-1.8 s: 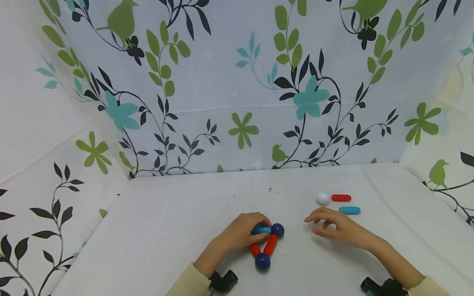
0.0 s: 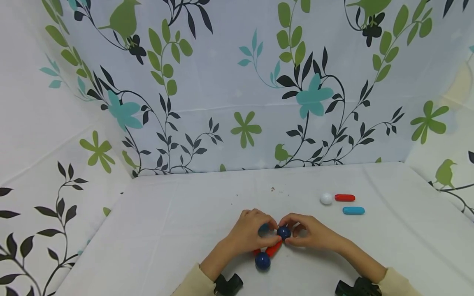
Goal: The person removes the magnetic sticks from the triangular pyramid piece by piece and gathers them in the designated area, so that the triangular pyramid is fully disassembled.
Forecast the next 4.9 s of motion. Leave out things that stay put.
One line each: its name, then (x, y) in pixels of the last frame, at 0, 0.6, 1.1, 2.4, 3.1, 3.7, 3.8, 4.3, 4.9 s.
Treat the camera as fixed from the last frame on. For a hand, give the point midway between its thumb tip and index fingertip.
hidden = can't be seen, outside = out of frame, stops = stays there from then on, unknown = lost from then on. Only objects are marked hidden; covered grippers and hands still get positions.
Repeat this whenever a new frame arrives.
dark blue magnetic ball: (284, 233) (284, 233) (285, 232) (326, 216) (332, 214) stops
yellow-green magnetic stick: hidden (259, 213) (261, 214) (261, 214) (260, 215) (258, 219) (257, 218) (264, 218) (270, 221)
left hand: (274, 233) (274, 242) (274, 243) (273, 243) (274, 242) (264, 228) (260, 227) (261, 230) (265, 232)
right hand: (278, 233) (278, 232) (280, 231) (319, 215) (326, 213) (328, 211) stops

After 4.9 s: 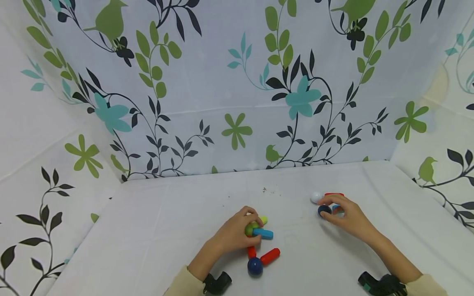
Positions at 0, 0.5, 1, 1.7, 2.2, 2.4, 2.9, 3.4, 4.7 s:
dark blue magnetic ball: (255, 266) (264, 272) stops
light blue magnetic stick: (263, 234) (273, 238) (273, 239) (274, 239) (275, 240) (277, 237) (284, 235) (302, 234) (344, 225)
red magnetic stick: (270, 257) (280, 263) stops
red magnetic stick: (251, 252) (261, 256) (261, 253) stops
yellow-green magnetic stick: (262, 221) (270, 225) (270, 227) stops
right hand: (316, 209) (300, 223) (286, 236) (271, 239) (271, 239) (272, 237) (280, 235) (298, 234) (339, 225)

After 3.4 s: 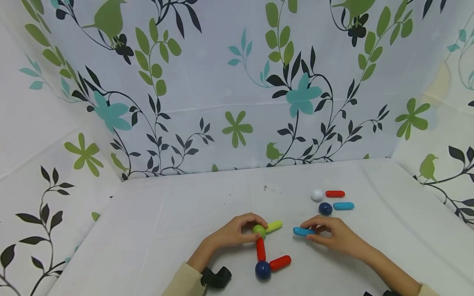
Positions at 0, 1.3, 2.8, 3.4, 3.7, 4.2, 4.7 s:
light blue magnetic stick: (304, 232) (345, 223) (355, 219) stops
right hand: (299, 232) (340, 222) (344, 210) (310, 226) (298, 228) (280, 228) (271, 228)

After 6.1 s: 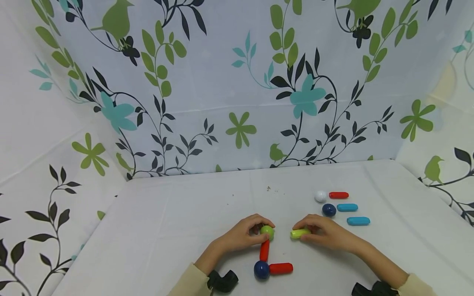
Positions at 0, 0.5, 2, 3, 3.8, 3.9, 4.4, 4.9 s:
dark blue magnetic ball: (261, 270) (261, 270) (269, 270) (277, 264) (280, 263) (282, 263) (289, 269) (289, 268)
red magnetic stick: (281, 269) (281, 268) (287, 264) (292, 255) (294, 253) (296, 254) (304, 260) (304, 260)
red magnetic stick: (264, 250) (264, 250) (268, 249) (272, 247) (275, 249) (276, 249) (284, 253) (284, 254)
yellow-green magnetic stick: (300, 234) (323, 237) (364, 236) (366, 236) (368, 233) stops
green magnetic ball: (267, 233) (267, 232) (267, 232) hidden hidden hidden (280, 228) (280, 229)
left hand: (267, 231) (267, 231) (267, 230) (273, 258) (279, 262) (280, 262) (287, 267) (287, 266)
right hand: (293, 233) (315, 236) (355, 234) (358, 231) (330, 251) (327, 255) (311, 257) (300, 260)

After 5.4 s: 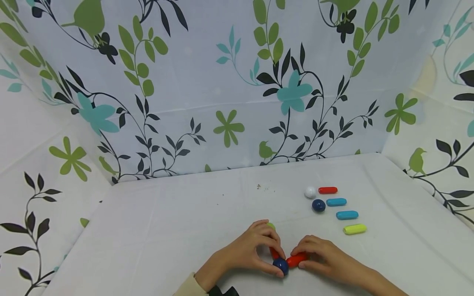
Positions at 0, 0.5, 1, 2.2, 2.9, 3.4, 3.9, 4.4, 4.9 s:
dark blue magnetic ball: (280, 267) (280, 267) (280, 266) (280, 266) (280, 266) (280, 266) (285, 265) (296, 262) (297, 260)
red magnetic stick: (297, 260) (298, 261) (299, 258) (338, 242) (359, 247) stops
right hand: (290, 259) (290, 260) (293, 258) (332, 245) (353, 247) (358, 244) (358, 241) (343, 240) (322, 251)

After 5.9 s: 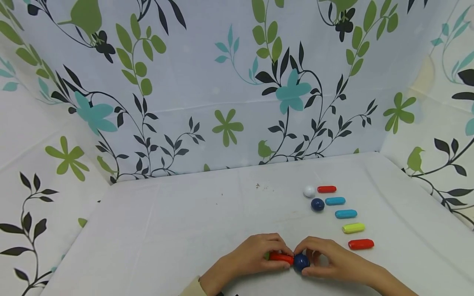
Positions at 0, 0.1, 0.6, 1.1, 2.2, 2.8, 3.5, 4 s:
dark blue magnetic ball: (301, 262) (301, 263) (302, 262) (306, 260) (325, 224) stops
red magnetic stick: (281, 258) (281, 258) (282, 258) (281, 257) (284, 255) (286, 255) (292, 256) (302, 256)
green magnetic ball: (267, 256) (267, 256) (267, 256) (266, 256) (268, 255) (267, 252) (272, 255) (282, 258)
left hand: (287, 260) (287, 260) (287, 259) (287, 258) (283, 251) (270, 252) (274, 257) (284, 258)
right hand: (295, 261) (295, 261) (296, 261) (300, 259) (318, 225) (320, 223) (319, 223) (302, 252)

